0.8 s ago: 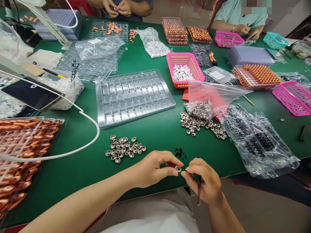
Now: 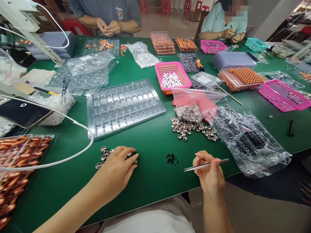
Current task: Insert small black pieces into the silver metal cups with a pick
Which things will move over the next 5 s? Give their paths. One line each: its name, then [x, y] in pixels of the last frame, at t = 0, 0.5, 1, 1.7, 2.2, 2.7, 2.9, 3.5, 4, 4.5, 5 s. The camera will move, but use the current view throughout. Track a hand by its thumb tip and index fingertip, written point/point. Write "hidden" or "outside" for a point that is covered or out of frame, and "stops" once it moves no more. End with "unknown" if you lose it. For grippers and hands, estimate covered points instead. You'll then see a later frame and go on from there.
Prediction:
silver metal cup: [136, 161] [131, 153] stops
bunch of silver metal cups: [181, 128] [181, 128] [181, 128] [181, 128] [185, 129] [188, 143] stops
left hand: [135, 161]/[139, 158] [177, 142]/[178, 138] [179, 138]/[180, 137] [180, 138]/[182, 136] [188, 136]/[188, 128] [184, 144]/[194, 140] [174, 140]/[182, 133] [175, 149]/[178, 144] [178, 151]/[176, 144] [175, 148]/[175, 144] [174, 148]/[174, 146]
right hand: [218, 160]/[197, 156] [206, 159]/[202, 158] [202, 159]/[200, 157] [201, 159]/[199, 157] [204, 159]/[202, 158] stops

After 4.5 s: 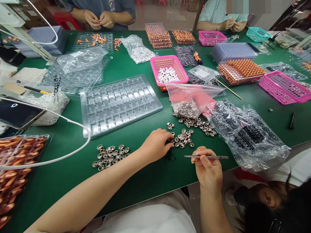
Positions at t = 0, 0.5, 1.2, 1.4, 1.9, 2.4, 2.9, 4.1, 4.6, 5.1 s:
metal tweezers: [206, 157] [206, 157] [201, 156] [199, 159] [196, 159] [195, 160] [195, 161] [193, 161] [192, 161] [194, 163]
silver metal cup: [173, 141] [172, 142] [162, 153] [162, 151] [159, 147] stops
left hand: [172, 144]/[173, 140] [172, 144]/[171, 142] [162, 155]/[167, 151] [161, 154]/[167, 149] [159, 149]/[164, 145] stops
right hand: [202, 155]/[200, 155] [203, 156]/[200, 155] [190, 157]/[190, 153] [187, 158]/[187, 155] [184, 159]/[185, 156] [184, 160]/[183, 157] stops

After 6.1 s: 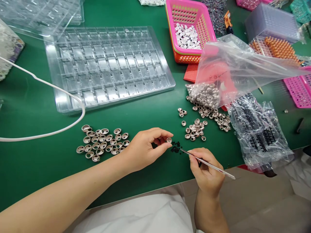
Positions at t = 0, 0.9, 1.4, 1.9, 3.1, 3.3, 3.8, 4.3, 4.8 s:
metal tweezers: [208, 164] [209, 170] [204, 170] [201, 173] [203, 188] [199, 191] [195, 190] stops
silver metal cup: [169, 140] [172, 148] [173, 149] [172, 149] [176, 159] [176, 163] [176, 167] stops
left hand: [170, 143]/[173, 139] [173, 152]/[175, 147] [173, 153]/[176, 148] [173, 152]/[176, 148] [182, 167]/[180, 159] [182, 174]/[182, 165] [182, 175]/[182, 169] [184, 178]/[184, 170] [184, 178]/[183, 171]
right hand: [191, 157]/[192, 156] [189, 161]/[194, 161] [185, 161]/[187, 160] [184, 162]/[184, 161] [189, 167]/[187, 166] [182, 168]/[180, 168] [183, 174]/[177, 170] [190, 182]/[179, 172] [191, 185]/[180, 174]

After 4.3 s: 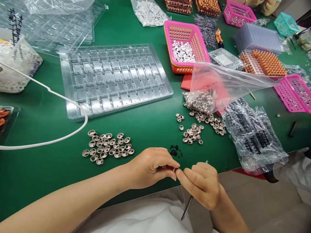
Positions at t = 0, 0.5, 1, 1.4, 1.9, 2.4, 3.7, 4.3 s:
metal tweezers: [193, 192] [193, 191] [192, 190] [191, 189] [191, 194] [191, 194] [202, 192] [219, 161]
silver metal cup: [175, 170] [175, 170] [175, 171] [174, 171] [176, 171] [176, 172] [177, 164] [175, 160]
left hand: [181, 178]/[181, 171] [181, 178]/[181, 172] [181, 178]/[181, 173] [176, 171]/[182, 172] [178, 170]/[182, 173] [179, 173]/[182, 173] [177, 168]/[179, 163] [173, 163]/[176, 159]
right hand: [188, 183]/[177, 174] [188, 185]/[178, 175] [188, 185]/[176, 176] [187, 183]/[177, 174] [188, 183]/[175, 174] [190, 186]/[176, 176] [186, 169]/[188, 165] [236, 160]/[212, 150]

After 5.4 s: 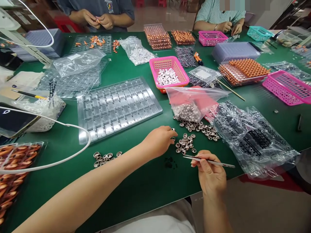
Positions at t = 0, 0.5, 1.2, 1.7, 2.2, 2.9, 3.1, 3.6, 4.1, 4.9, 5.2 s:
metal tweezers: [209, 161] [208, 161] [197, 167] [197, 169] [195, 172] stops
silver metal cup: [173, 139] [171, 141] [160, 163] stops
left hand: [171, 140]/[176, 137] [171, 143]/[171, 141] [161, 165]/[166, 162] stops
right hand: [202, 159]/[201, 158] [202, 159]/[199, 157] [187, 166]/[189, 163] [186, 169]/[187, 165] [185, 171]/[184, 168] stops

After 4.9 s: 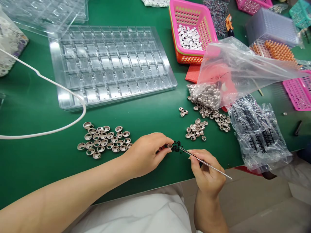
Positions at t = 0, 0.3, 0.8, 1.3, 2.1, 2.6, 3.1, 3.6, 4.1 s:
metal tweezers: [206, 163] [205, 163] [211, 169] [201, 169] [199, 171] [198, 174] [223, 192] [194, 198] [193, 196]
silver metal cup: [170, 146] [170, 146] [170, 147] [171, 148] [171, 148] [171, 149] [174, 155] [175, 166] [175, 169]
left hand: [169, 148]/[174, 146] [168, 148]/[173, 146] [170, 150]/[174, 146] [170, 152]/[173, 147] [172, 152]/[174, 147] [171, 152]/[174, 147] [179, 159]/[178, 156] [181, 173]/[180, 168] [179, 173]/[183, 172]
right hand: [191, 158]/[194, 156] [191, 158]/[194, 156] [194, 160]/[199, 160] [185, 162]/[189, 161] [184, 162]/[187, 161] [184, 164]/[186, 165] [205, 173]/[197, 166] [183, 174]/[178, 170] [186, 181]/[176, 174]

